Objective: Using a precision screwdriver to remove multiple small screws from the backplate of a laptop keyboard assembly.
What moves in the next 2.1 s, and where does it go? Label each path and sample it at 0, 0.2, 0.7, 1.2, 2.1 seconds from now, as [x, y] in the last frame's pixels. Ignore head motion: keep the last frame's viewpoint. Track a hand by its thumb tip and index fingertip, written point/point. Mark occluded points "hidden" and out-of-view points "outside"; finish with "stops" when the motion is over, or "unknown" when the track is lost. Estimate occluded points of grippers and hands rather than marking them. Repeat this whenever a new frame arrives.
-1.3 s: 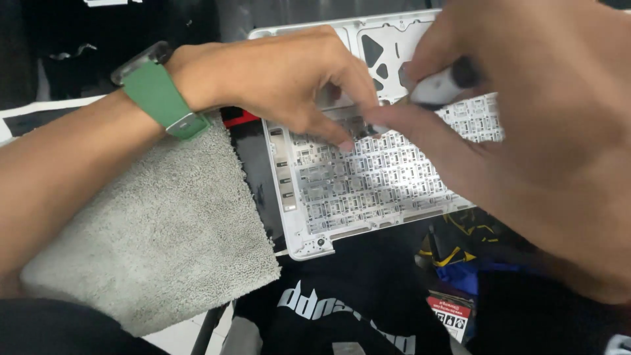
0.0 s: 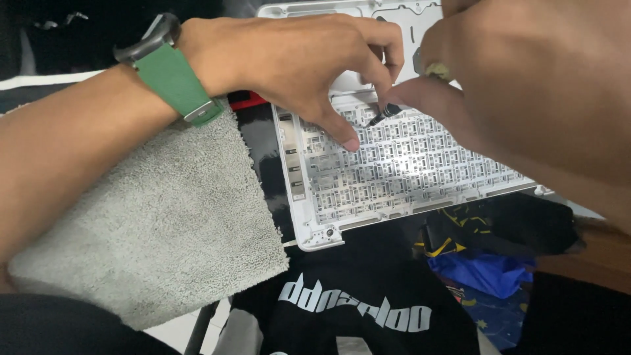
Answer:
precision screwdriver: [434, 73] [418, 80] [426, 81] [425, 85] [411, 92]
left hand: [354, 152]/[372, 110] [360, 149]/[386, 104] [358, 147]/[380, 107] [351, 151]/[370, 110] [383, 138]/[379, 101]
right hand: [382, 98]/[431, 63] [409, 97]/[423, 69] [388, 99]/[441, 102] [425, 73]/[457, 68] [394, 112]/[405, 61]

